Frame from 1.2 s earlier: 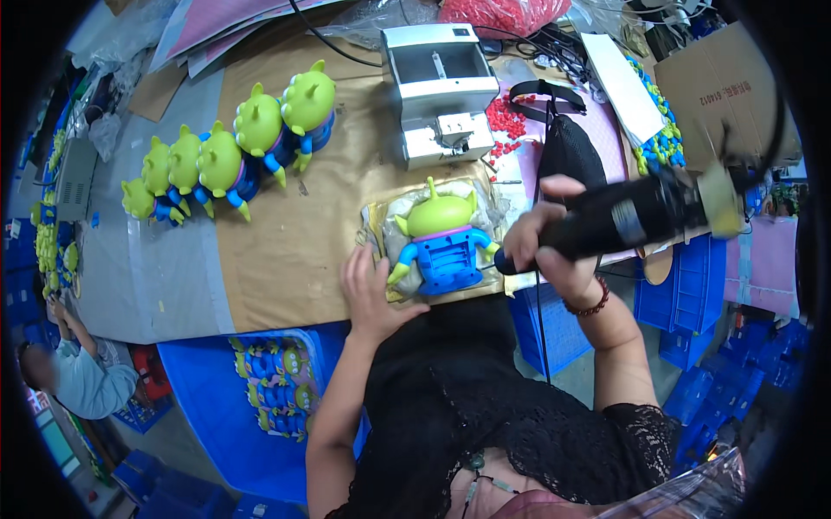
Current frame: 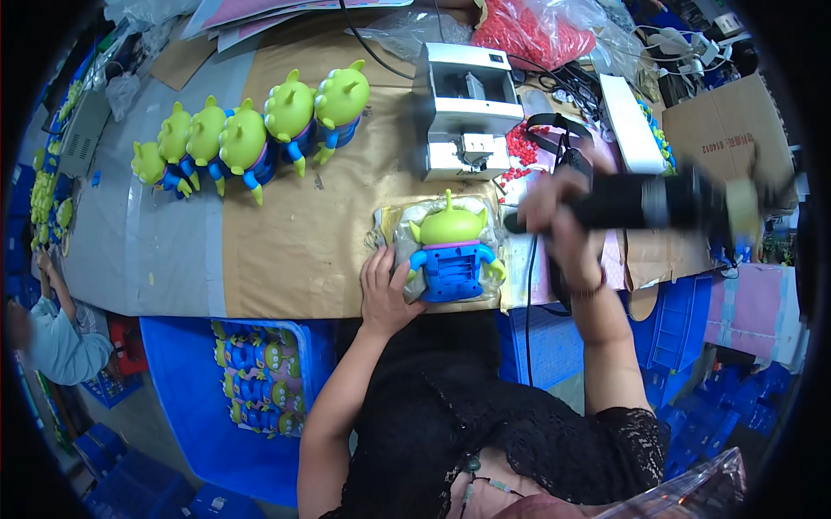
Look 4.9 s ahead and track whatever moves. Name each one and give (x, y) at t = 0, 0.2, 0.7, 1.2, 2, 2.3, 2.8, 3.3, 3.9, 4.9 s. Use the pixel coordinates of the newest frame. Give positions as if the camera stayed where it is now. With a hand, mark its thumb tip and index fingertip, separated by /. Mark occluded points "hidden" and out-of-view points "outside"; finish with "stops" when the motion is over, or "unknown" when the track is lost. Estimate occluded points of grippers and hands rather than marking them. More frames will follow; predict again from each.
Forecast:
black electric screwdriver: (630, 204) (551, 69) (599, 189) (538, 332) (683, 251) (642, 240) (641, 241) (637, 267) (631, 278) (563, 75)
green and blue alien toy: (452, 252) (452, 252) (452, 252) (452, 252) (357, 233) (102, 218) (136, 187) stops
left hand: (427, 294)/(408, 262) (427, 296)/(408, 263) (428, 296)/(408, 262) (429, 298)/(412, 259) (305, 273)/(305, 255) (126, 235)/(124, 236) (180, 301)/(158, 308) (330, 380)/(304, 370) (308, 317)/(302, 318) (429, 272)/(461, 262)
right hand: (537, 202)/(570, 139) (498, 92)/(515, 55) (522, 227)/(531, 146) (460, 337)/(476, 297) (683, 259)/(689, 196) (650, 235)/(645, 201) (650, 231)/(640, 199) (650, 254)/(631, 219) (643, 267)/(628, 230) (503, 92)/(514, 57)

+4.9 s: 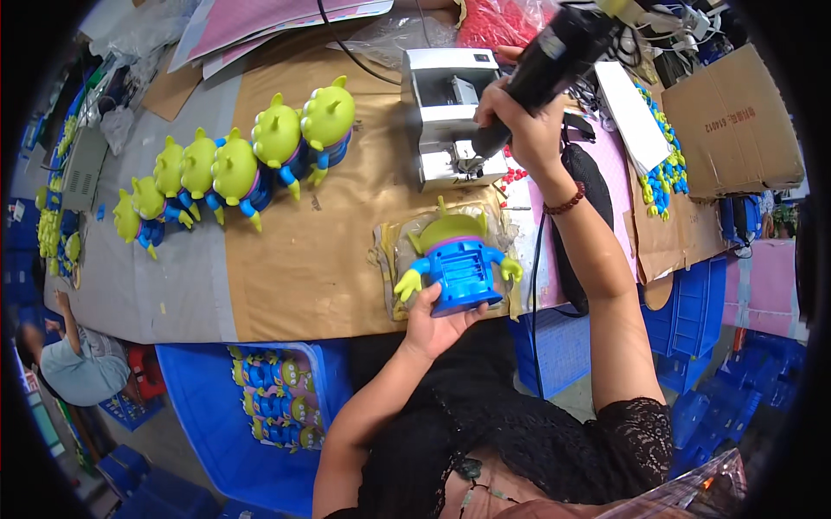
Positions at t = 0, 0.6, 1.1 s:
black electric screwdriver: (548, 67) (617, 199) (583, 286)
left hand: (431, 286)/(465, 271) (462, 306)/(484, 275) (456, 291)/(481, 271)
right hand: (486, 93)/(494, 54) (531, 234)/(538, 148) (502, 289)/(516, 246)

